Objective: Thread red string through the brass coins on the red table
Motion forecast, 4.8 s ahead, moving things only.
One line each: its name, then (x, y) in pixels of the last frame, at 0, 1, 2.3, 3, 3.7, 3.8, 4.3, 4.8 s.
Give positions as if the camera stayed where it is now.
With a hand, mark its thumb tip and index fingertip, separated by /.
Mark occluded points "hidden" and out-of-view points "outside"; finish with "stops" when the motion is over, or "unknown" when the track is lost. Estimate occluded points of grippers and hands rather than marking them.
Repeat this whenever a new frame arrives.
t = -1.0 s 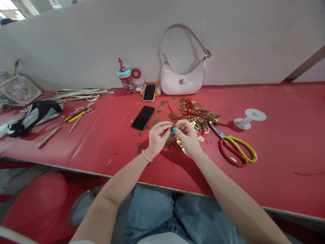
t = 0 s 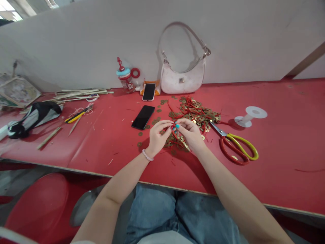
left hand: (171, 127)/(174, 126) (173, 129)/(176, 127) (173, 128)/(176, 126) (170, 126)/(172, 124) (172, 128)/(174, 126) (173, 128)/(175, 126) (175, 130)/(178, 129) (176, 133)/(179, 131)

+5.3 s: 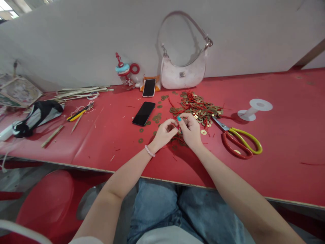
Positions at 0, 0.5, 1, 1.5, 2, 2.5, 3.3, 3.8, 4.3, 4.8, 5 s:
red string with brass coins: (178, 125) (178, 126) (177, 127) (178, 123) (176, 124) (181, 121) (194, 114) (196, 110) hidden hidden hidden
left hand: (178, 129)/(177, 127) (176, 130)/(176, 128) (176, 131)/(176, 130) (162, 102)/(160, 96) (161, 96)/(158, 87) (180, 119)/(183, 120) (177, 124)/(179, 123) (161, 120)/(164, 119) (162, 128)/(163, 127) (157, 120)/(158, 120) (155, 116)/(156, 117)
right hand: (179, 119)/(179, 119) (178, 119)/(178, 119) (178, 120)/(178, 119) (178, 120)/(178, 120) (177, 121)/(175, 122) (182, 118)/(181, 117) (191, 113)/(191, 113) (196, 111)/(196, 107) (177, 128)/(176, 128) (169, 134)/(167, 134) (170, 132)/(171, 135)

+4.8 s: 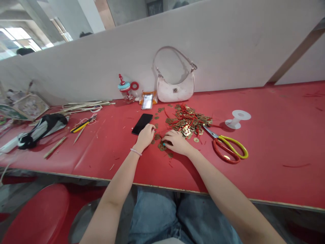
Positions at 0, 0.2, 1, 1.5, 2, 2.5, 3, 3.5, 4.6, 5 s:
red string with brass coins: hidden (165, 140) (168, 132) (166, 133) (166, 131) (166, 134) stops
left hand: (154, 130)/(155, 129) (152, 127)/(153, 127) (161, 130)/(165, 130) (166, 133)/(166, 133) (163, 133)/(164, 133) (165, 136)/(166, 137) stops
right hand: (165, 143)/(163, 142) (166, 140)/(167, 143) (172, 129)/(168, 134) (171, 129)/(168, 130) (174, 128)/(169, 125) (171, 131)/(166, 127) (170, 132)/(164, 130) (170, 132)/(166, 130) (170, 134)/(165, 132) (171, 134)/(167, 135)

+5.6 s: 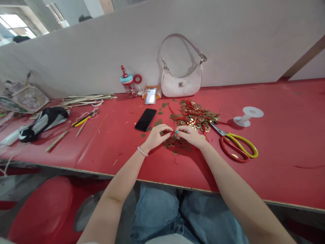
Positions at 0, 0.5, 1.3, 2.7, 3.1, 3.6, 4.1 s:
right hand: (176, 133)/(177, 137) (176, 129)/(177, 134) (174, 134)/(176, 137) (174, 133)/(178, 137) (173, 134)/(177, 139) (175, 130)/(174, 130) (177, 127)/(178, 126)

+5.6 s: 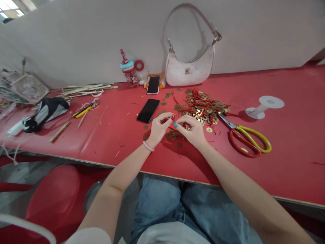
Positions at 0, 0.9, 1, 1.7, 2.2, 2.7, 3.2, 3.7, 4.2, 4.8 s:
red string with brass coins: (174, 120) (176, 120) (176, 121) (176, 120) (177, 122) (177, 122) (177, 122) (180, 121) (181, 121) (176, 120)
left hand: (173, 119)/(174, 116) (175, 120)/(178, 119) (175, 120)/(178, 119) (174, 120)/(177, 118) (175, 122)/(178, 120) (176, 122)/(178, 121) (176, 123)/(179, 122) (178, 125)/(181, 124) (180, 125)/(182, 124) (174, 121)/(177, 118)
right hand: (176, 124)/(175, 125) (178, 125)/(180, 126) (179, 125)/(180, 127) (178, 123)/(180, 126) (180, 125)/(181, 127) (177, 121)/(179, 116) (178, 121)/(176, 117) (181, 117)/(182, 117) (182, 117)/(182, 117) (176, 121)/(179, 115)

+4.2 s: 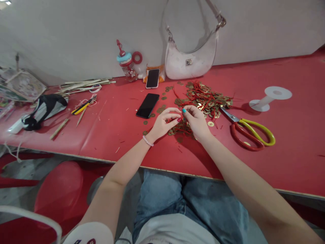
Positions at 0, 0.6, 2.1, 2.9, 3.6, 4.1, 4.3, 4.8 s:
red string with brass coins: (182, 115) (177, 114) (178, 115) (180, 115) (182, 117) (180, 117) (175, 116) (175, 116)
left hand: (180, 120)/(182, 118) (175, 115)/(177, 112) (177, 117)/(179, 115) (178, 117)/(180, 116) (181, 120)/(183, 119) (179, 118)/(178, 116) (175, 115)/(174, 113) (173, 112)/(173, 112)
right hand: (182, 111)/(183, 111) (177, 116)/(180, 109) (179, 113)/(178, 112) (181, 111)/(181, 111) (182, 111)/(182, 111) (181, 112)/(181, 109) (176, 116)/(179, 110) (179, 117)/(179, 114)

